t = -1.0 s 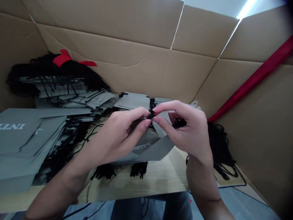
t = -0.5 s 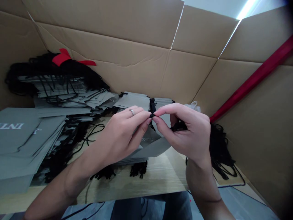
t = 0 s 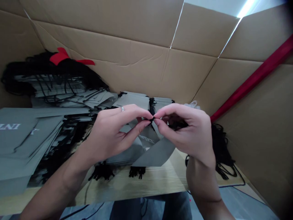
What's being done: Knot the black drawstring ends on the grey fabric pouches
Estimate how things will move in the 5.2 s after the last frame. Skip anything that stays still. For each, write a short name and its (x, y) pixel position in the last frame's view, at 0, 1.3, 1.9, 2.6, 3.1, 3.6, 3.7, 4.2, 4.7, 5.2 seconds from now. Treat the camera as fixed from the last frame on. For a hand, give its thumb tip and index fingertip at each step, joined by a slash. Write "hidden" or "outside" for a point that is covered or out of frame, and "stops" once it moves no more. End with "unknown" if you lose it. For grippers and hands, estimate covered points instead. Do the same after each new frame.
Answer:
grey INTEX drawstring pouch: (143, 139) (142, 156) (135, 151) (135, 146) (139, 145) (141, 144) (141, 144) (144, 141) (144, 143) (140, 149)
grey INTEX drawstring pouch: (158, 153) (164, 159) (156, 155) (155, 145) (161, 161) (158, 156) (158, 156) (161, 153) (159, 155) (155, 161)
left hand: (148, 122)/(153, 121) (147, 133)/(145, 140) (146, 124)/(149, 128) (154, 125)/(154, 111) (152, 119)/(153, 103) (153, 121)/(158, 115) (153, 121)/(158, 115) (153, 119)/(150, 116) (147, 118)/(151, 123) (146, 117)/(148, 120)
right hand: (157, 120)/(156, 121) (156, 131)/(152, 133) (153, 123)/(152, 120) (158, 118)/(155, 119) (153, 117)/(156, 112) (157, 115)/(157, 118) (158, 115)/(158, 118) (156, 119)/(155, 119) (157, 121)/(156, 122) (153, 119)/(153, 119)

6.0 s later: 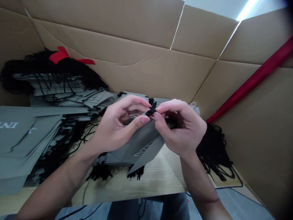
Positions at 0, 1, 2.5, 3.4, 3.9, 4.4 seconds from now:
grey INTEX drawstring pouch: (140, 144) (140, 142) (131, 160) (137, 171) (140, 189) (129, 185)
grey INTEX drawstring pouch: (153, 151) (169, 168) (157, 161) (164, 169) (163, 174) (165, 167)
left hand: (154, 121)/(151, 111) (143, 120)/(148, 122) (145, 125)/(145, 126) (139, 127)/(138, 142) (142, 136)/(132, 149) (146, 127)/(141, 140)
right hand: (155, 113)/(155, 114) (147, 132)/(151, 117) (142, 134)/(148, 130) (138, 148)/(145, 128) (141, 155)/(149, 136) (145, 136)/(154, 123)

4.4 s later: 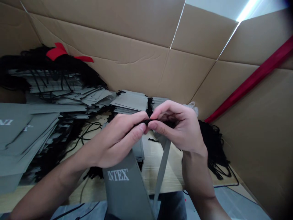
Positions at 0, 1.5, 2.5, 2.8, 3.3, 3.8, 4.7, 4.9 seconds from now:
grey INTEX drawstring pouch: (126, 183) (131, 186) (151, 177) (149, 178) (145, 175) (139, 175) (138, 174) (141, 171)
grey INTEX drawstring pouch: (163, 165) (177, 175) (170, 165) (171, 165) (169, 161) (166, 165) (163, 162) (159, 166)
left hand: (145, 125)/(139, 138) (151, 133)/(147, 142) (145, 125)/(150, 123) (144, 127)/(149, 129) (147, 133)/(146, 134) (145, 127)/(144, 128) (144, 126)/(143, 130) (146, 125)/(145, 128)
right hand: (143, 134)/(152, 121) (160, 125)/(181, 120) (153, 125)/(152, 124) (152, 129)/(150, 127) (154, 126)/(151, 130) (151, 127)/(152, 128) (153, 122)/(152, 124) (150, 120)/(151, 121)

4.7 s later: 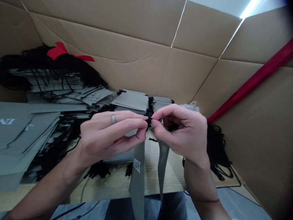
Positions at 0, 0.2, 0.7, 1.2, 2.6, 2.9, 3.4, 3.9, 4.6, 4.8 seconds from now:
grey INTEX drawstring pouch: (138, 174) (141, 172) (148, 176) (138, 175) (132, 163) (157, 157) (125, 170) (124, 185) (130, 185) (133, 173)
grey INTEX drawstring pouch: (163, 162) (160, 167) (165, 154) (160, 162) (185, 166) (191, 174) (182, 164) (172, 174) (164, 164) (164, 164)
left hand: (144, 125)/(144, 129) (146, 124)/(145, 127) (144, 119)/(144, 120) (151, 120)/(151, 109) (146, 126)/(144, 137) (142, 124)/(149, 127) (146, 129)/(138, 144) (139, 133)/(126, 146) (160, 132)/(153, 135) (159, 133)/(157, 139)
right hand: (153, 122)/(153, 124) (151, 119)/(152, 120) (150, 116)/(152, 118) (153, 112)/(155, 115) (144, 139)/(149, 129) (146, 130)/(150, 127) (145, 136)/(149, 133) (149, 147)/(153, 134) (184, 105)/(168, 107) (172, 110)/(162, 111)

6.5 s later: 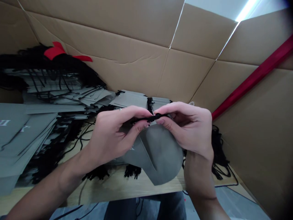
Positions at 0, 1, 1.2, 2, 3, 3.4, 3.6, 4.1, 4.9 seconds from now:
grey INTEX drawstring pouch: (136, 153) (135, 162) (137, 161) (134, 163) (122, 140) (133, 143) (137, 144) (140, 142) (134, 154)
grey INTEX drawstring pouch: (164, 153) (159, 142) (161, 143) (161, 158) (166, 145) (163, 155) (158, 156) (157, 152) (157, 152)
left hand: (147, 120)/(151, 119) (149, 118)/(155, 112) (150, 119)/(155, 112) (148, 124)/(151, 125) (118, 120)/(111, 128) (140, 121)/(145, 123) (147, 122)/(153, 119) (151, 122)/(150, 119) (143, 125)/(148, 130)
right hand: (154, 120)/(155, 114) (157, 124)/(160, 115) (156, 123)/(159, 116) (145, 128)/(150, 124) (152, 117)/(152, 117) (150, 119)/(151, 117) (152, 117)/(150, 119) (152, 119)/(154, 119) (153, 122)/(150, 125)

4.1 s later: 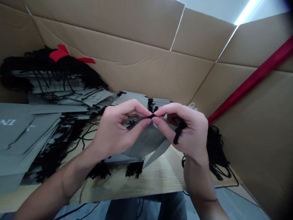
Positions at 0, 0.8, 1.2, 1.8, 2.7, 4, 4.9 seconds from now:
grey INTEX drawstring pouch: (142, 141) (136, 153) (136, 153) (135, 154) (140, 150) (126, 161) (128, 170)
grey INTEX drawstring pouch: (159, 151) (159, 151) (161, 156) (158, 154) (171, 161) (167, 154) (168, 166)
left hand: (152, 122)/(152, 119) (145, 125)/(150, 130) (144, 127)/(147, 133) (145, 124)/(147, 130) (149, 124)/(152, 128) (150, 122)/(148, 126) (151, 122)/(149, 129)
right hand: (154, 119)/(156, 119) (155, 122)/(151, 125) (154, 127)/(153, 127) (154, 124)/(153, 123) (151, 132)/(153, 118) (153, 135)/(153, 111) (159, 122)/(167, 114)

